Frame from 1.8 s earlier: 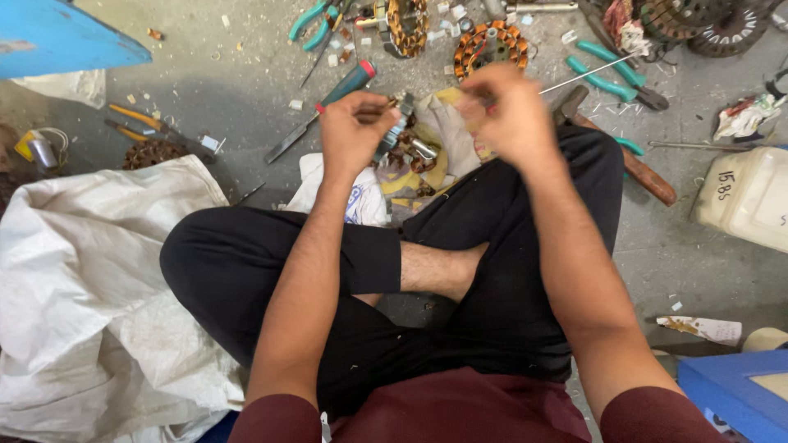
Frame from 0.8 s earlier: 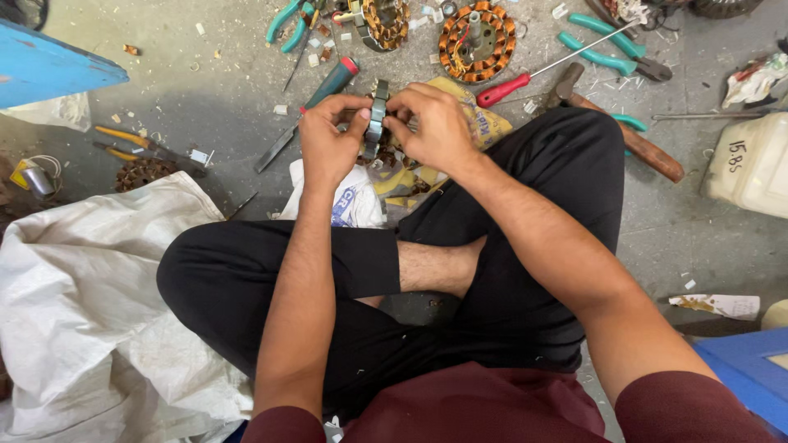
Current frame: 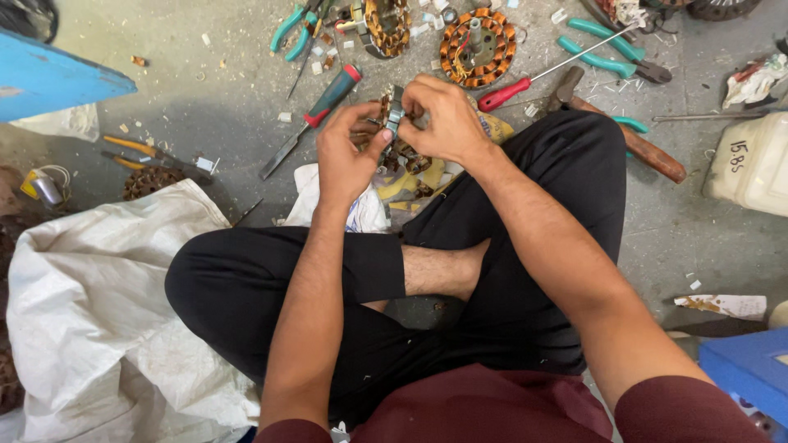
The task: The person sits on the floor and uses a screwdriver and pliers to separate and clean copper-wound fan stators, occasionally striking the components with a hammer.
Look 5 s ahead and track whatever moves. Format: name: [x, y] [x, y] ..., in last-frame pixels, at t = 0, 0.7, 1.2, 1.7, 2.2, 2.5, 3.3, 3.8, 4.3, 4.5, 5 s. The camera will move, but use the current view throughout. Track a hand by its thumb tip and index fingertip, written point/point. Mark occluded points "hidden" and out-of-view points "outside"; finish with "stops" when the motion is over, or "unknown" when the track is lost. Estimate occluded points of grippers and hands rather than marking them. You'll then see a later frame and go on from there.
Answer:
fan stator with steel shaft and dark copper windings: [392, 123] [380, 105] [384, 103] [384, 103] [386, 96] [386, 98] [384, 114] [387, 110] stops
left hand: [390, 133]/[381, 110] [369, 103]/[365, 105] [373, 117]/[370, 97] [373, 110]/[368, 97] [375, 111]/[372, 101] [374, 111]/[366, 88] [389, 121]/[382, 100] [393, 121]/[371, 101] [388, 120]/[381, 100] [387, 121]/[381, 98] [383, 118]/[376, 102]
right hand: [407, 121]/[412, 111] [379, 124]/[389, 107] [390, 105]/[393, 93] [415, 109]/[421, 88] [388, 116]/[394, 100] [392, 115]/[397, 100] [393, 116]/[395, 100] [397, 109]/[400, 99] [395, 107]/[399, 96] [396, 109]/[400, 100] [393, 109]/[400, 93]

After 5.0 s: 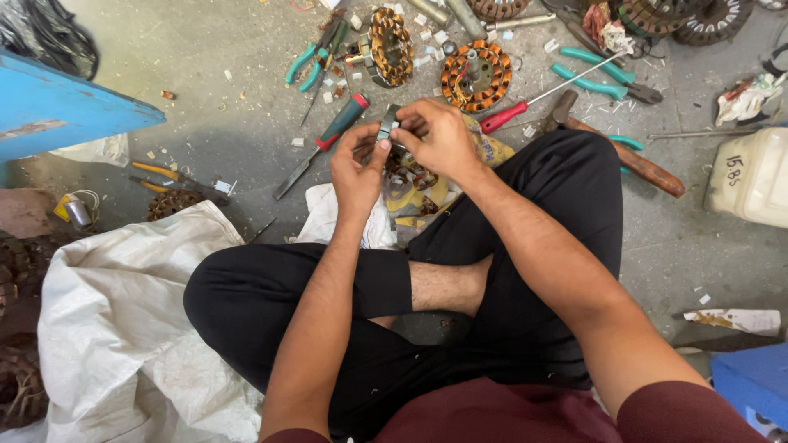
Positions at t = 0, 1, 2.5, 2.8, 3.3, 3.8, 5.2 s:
fan stator with steel shaft and dark copper windings: [389, 132] [390, 132] [376, 128] [354, 127] [366, 132] [399, 135] [399, 135]
left hand: [387, 142]/[380, 127] [383, 144]/[372, 108] [382, 142]/[363, 121] [345, 130]/[327, 113] [352, 133]/[335, 118] [401, 160]/[382, 130] [406, 159]/[390, 133]
right hand: [395, 133]/[402, 118] [397, 133]/[407, 123] [408, 144]/[410, 134] [402, 107]/[403, 93] [399, 126]/[403, 117] [426, 121]/[425, 95] [416, 143]/[419, 132]

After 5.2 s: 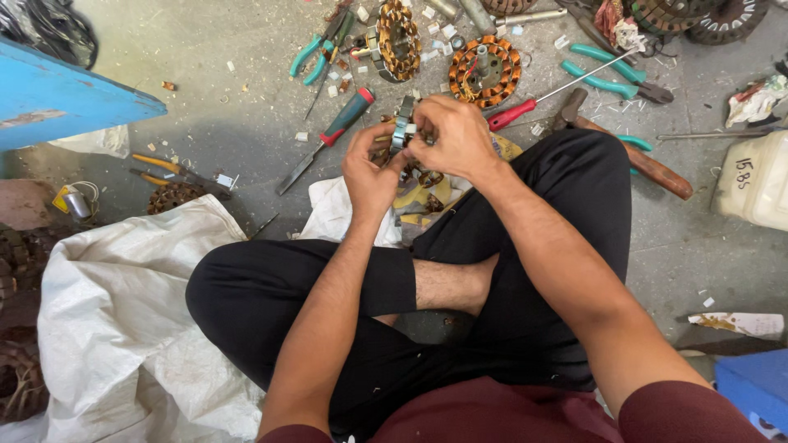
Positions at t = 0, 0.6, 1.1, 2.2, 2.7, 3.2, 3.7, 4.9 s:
fan stator with steel shaft and dark copper windings: [403, 128] [401, 128] [402, 128] [399, 130] [395, 131] [398, 139] [395, 140] [382, 149]
left hand: [409, 153]/[394, 126] [409, 150]/[388, 116] [407, 149]/[397, 116] [402, 139]/[396, 111] [393, 135]/[385, 119] [399, 136]/[394, 122] [392, 134]/[392, 123] [383, 129]/[365, 136]
right hand: [420, 137]/[423, 125] [409, 124]/[413, 108] [410, 121]/[415, 114] [407, 129]/[414, 123] [419, 137]/[426, 126] [408, 135]/[415, 120] [406, 135]/[413, 125] [398, 140]/[399, 124]

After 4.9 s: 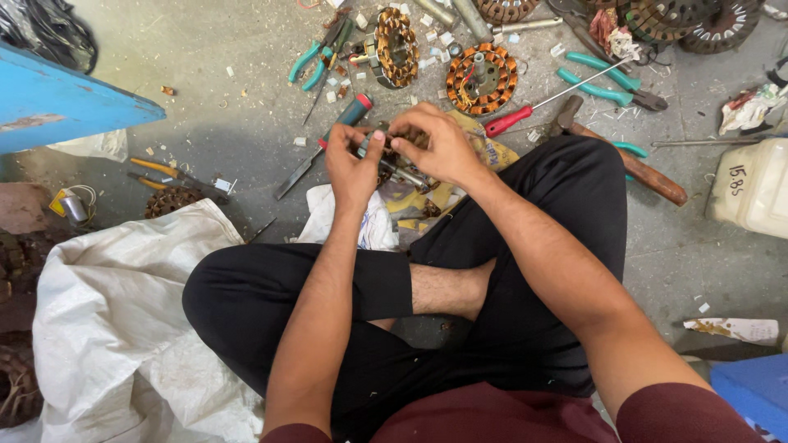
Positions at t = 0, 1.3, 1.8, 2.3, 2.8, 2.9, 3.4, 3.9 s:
fan stator with steel shaft and dark copper windings: [379, 153] [388, 140] stops
left hand: [380, 132]/[362, 140] [383, 137]/[379, 126] [371, 141]/[371, 112] [379, 131]/[374, 125] stops
right hand: [394, 143]/[395, 127] [392, 139]/[398, 126] [426, 120]/[432, 85] [399, 136]/[397, 122] [390, 145]/[397, 132] stops

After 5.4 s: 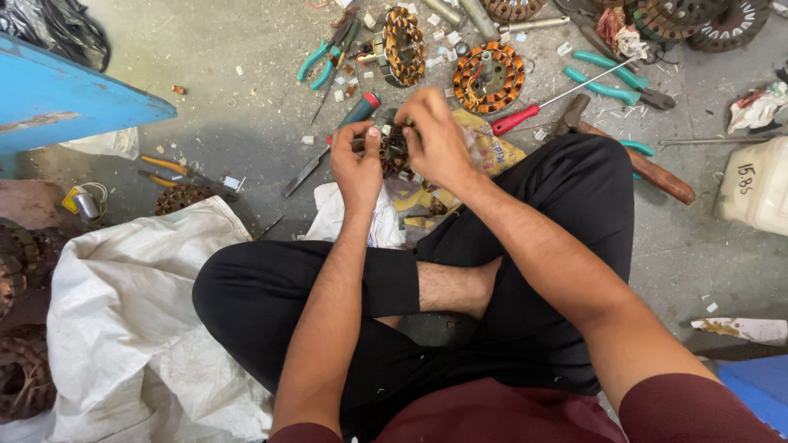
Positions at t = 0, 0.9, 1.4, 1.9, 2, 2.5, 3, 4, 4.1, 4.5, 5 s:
fan stator with steel shaft and dark copper windings: [390, 141] [385, 144] [377, 142] [379, 142] [381, 143] [378, 154] [373, 150] [361, 162] [363, 160] [365, 150] [364, 148]
teal-handled cutting pliers: [633, 89] [633, 89] [633, 89] [633, 89] [633, 89] [633, 89] [626, 78] [463, 122] [437, 160] [383, 221] [368, 192]
left hand: [375, 129]/[372, 125] [367, 128]/[362, 122] [360, 128]/[356, 116] [364, 143]/[353, 132] [363, 144]/[352, 132] [364, 149]/[343, 154] [360, 144]/[345, 133] [351, 141]/[334, 136] [354, 141]/[335, 136] [351, 135]/[340, 130] [340, 126]/[337, 131]
right hand: [408, 130]/[407, 116] [426, 105]/[438, 83] [430, 142]/[424, 124] [429, 149]/[425, 132] [428, 151]/[425, 134] [527, 130]/[523, 112] [606, 81]/[618, 77] [504, 113]/[467, 97] [461, 129]/[430, 127] [384, 217]/[385, 228] [369, 189]/[365, 204]

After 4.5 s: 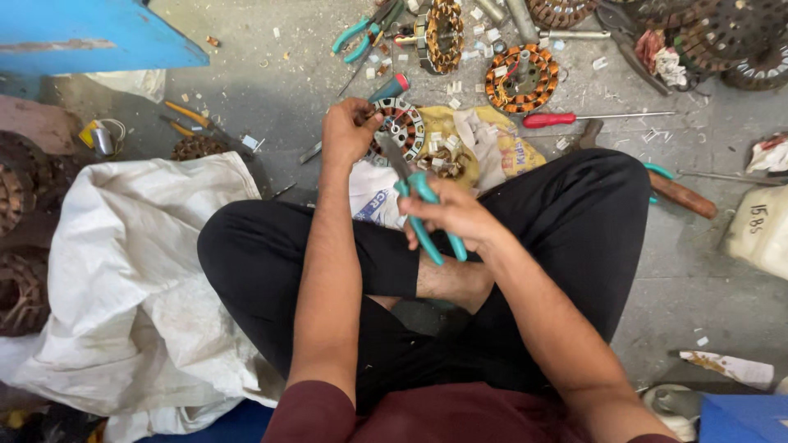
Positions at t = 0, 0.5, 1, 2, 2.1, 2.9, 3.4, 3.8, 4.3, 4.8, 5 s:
fan stator with steel shaft and dark copper windings: [394, 130] [394, 127] [392, 128] [399, 127] [402, 125] [406, 131] [406, 131] [406, 131] [406, 131] [406, 137] [413, 153]
teal-handled cutting pliers: [412, 191] [395, 166] [388, 161] [388, 159] [391, 160] [473, 134] [473, 140] [546, 134] [635, 125] [609, 118] [609, 118]
clump of scrap copper wire: [367, 116] [366, 115] [362, 115] [362, 114] [363, 113] [345, 69] [346, 75] [342, 93] [328, 102] [328, 121] [328, 121]
left hand: [379, 117]/[368, 111] [371, 105]/[367, 110] [359, 103]/[365, 113] [358, 101]/[365, 113] [356, 99]/[364, 110] [359, 79]/[348, 61] [355, 82]/[354, 78] [363, 90]/[342, 101] [377, 118]/[354, 107] [387, 133]/[375, 127] [401, 158]/[383, 147]
right hand: [406, 193]/[403, 205] [391, 168]/[384, 182] [393, 155]/[378, 177] [370, 170]/[381, 190] [370, 174]/[384, 192] [452, 160]/[456, 152] [455, 166]/[460, 156] [526, 156]/[548, 130] [624, 141]/[656, 117] [454, 155]/[451, 141] [445, 142]/[445, 138]

